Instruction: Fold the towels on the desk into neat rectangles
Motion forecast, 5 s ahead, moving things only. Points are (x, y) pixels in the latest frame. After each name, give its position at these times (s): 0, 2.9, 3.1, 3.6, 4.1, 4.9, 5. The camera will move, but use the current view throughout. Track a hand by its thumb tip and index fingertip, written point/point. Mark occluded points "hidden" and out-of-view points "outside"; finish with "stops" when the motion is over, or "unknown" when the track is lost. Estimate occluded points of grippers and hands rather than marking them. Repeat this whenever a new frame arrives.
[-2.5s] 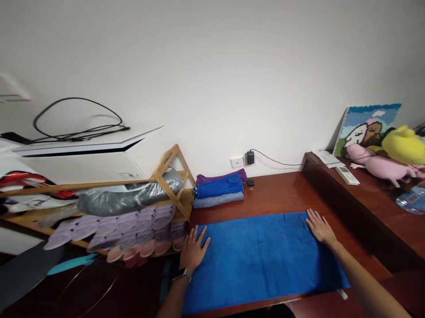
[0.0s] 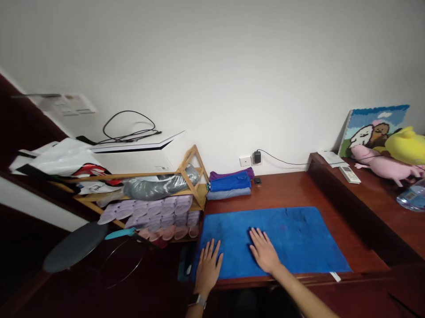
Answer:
light blue towel: (269, 238) (263, 248) (244, 254) (222, 260) (219, 260) (213, 275) (224, 282)
left hand: (220, 253)/(220, 240) (283, 260)/(279, 255) (234, 266)/(234, 261) (196, 286)/(200, 282) unknown
right hand: (253, 245)/(251, 230) (277, 198)/(274, 200) (242, 200)/(238, 201) (206, 222)/(204, 225) (203, 223)/(201, 225) (263, 216)/(264, 212) (273, 220)/(273, 217)

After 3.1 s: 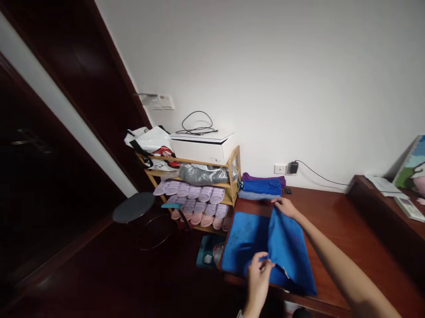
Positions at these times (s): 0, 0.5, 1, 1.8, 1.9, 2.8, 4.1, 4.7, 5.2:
light blue towel: (279, 251) (251, 252) (247, 251) (276, 249) (287, 257) (335, 285) (329, 288) (287, 245) (287, 246)
left hand: (269, 258)/(268, 255) (225, 268)/(228, 265) unknown
right hand: (275, 202)/(271, 202) (237, 214)/(234, 217) (235, 214)/(232, 216) (317, 216)/(313, 214) (328, 222)/(323, 220) (394, 260)/(377, 253) (370, 240)/(359, 234) (297, 254)/(297, 242) (300, 247)/(298, 234)

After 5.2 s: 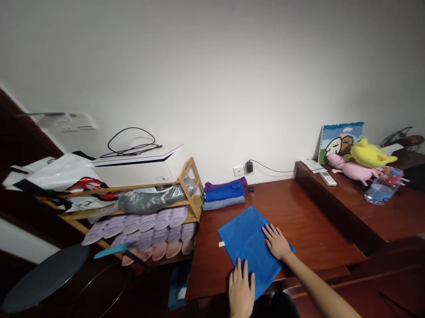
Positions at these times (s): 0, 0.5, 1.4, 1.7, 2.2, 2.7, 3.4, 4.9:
left hand: (249, 276)/(246, 261) (254, 264)/(250, 250) (248, 254)/(246, 240) (267, 234)/(267, 223) (237, 231)/(235, 222) (228, 230)/(228, 221) (270, 228)/(268, 219) (258, 244)/(254, 231)
right hand: (266, 243)/(263, 231) (268, 244)/(269, 232) (269, 228)/(270, 218) (271, 229)/(269, 219) (271, 228)/(271, 219) (270, 226)/(270, 217) (270, 225)/(269, 216) (272, 239)/(273, 227)

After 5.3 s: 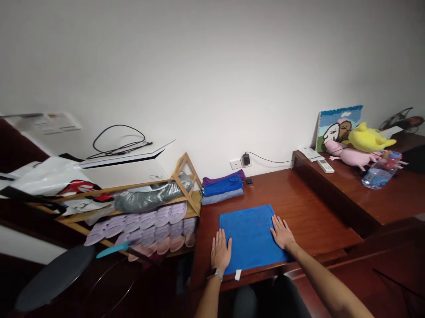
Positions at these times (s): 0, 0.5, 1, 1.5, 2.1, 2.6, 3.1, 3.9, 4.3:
left hand: (229, 240)/(223, 229) (248, 244)/(245, 230) (260, 246)/(252, 233) (231, 260)/(224, 246) (233, 247)/(227, 233) (265, 218)/(262, 209) (227, 224)/(224, 215) (273, 226)/(271, 213) (249, 219)/(248, 211)
right hand: (272, 229)/(272, 218) (275, 241)/(275, 229) (276, 242)/(275, 229) (277, 242)/(278, 230) (275, 228)/(274, 217) (267, 216)/(267, 207) stops

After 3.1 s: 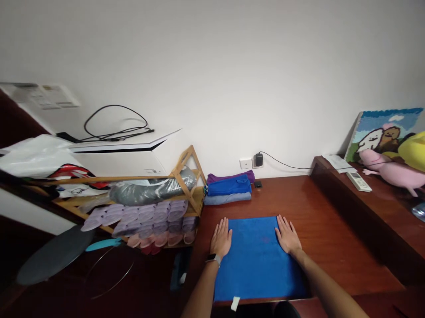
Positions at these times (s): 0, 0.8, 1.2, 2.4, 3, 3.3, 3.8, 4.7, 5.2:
light blue towel: (257, 256) (257, 256) (257, 256) (257, 256) (257, 256) (257, 262) (264, 274) (301, 204) (293, 187)
left hand: (230, 230)/(227, 219) (285, 245)/(283, 229) (256, 229)/(255, 218) (251, 261)/(246, 244) (223, 307)/(227, 288) (217, 307)/(226, 299) (219, 311)/(224, 299) (268, 187)/(269, 187) (277, 202)/(278, 203)
right hand: (276, 228)/(277, 217) (276, 233)/(273, 220) (275, 230)/(276, 219) (285, 264)/(284, 246) (297, 305)/(290, 285) (311, 306)/(295, 294) unknown

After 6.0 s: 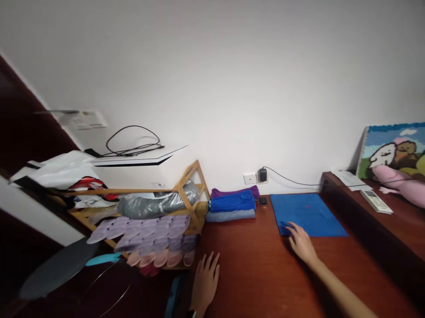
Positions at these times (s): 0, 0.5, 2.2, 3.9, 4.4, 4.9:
royal blue towel: (232, 201) (229, 204) (271, 293) outside outside (272, 301)
left hand: (215, 267)/(219, 255) (214, 270)/(219, 256) (198, 288)/(200, 282) unknown
right hand: (292, 236)/(286, 227) (245, 207)/(242, 204) unknown

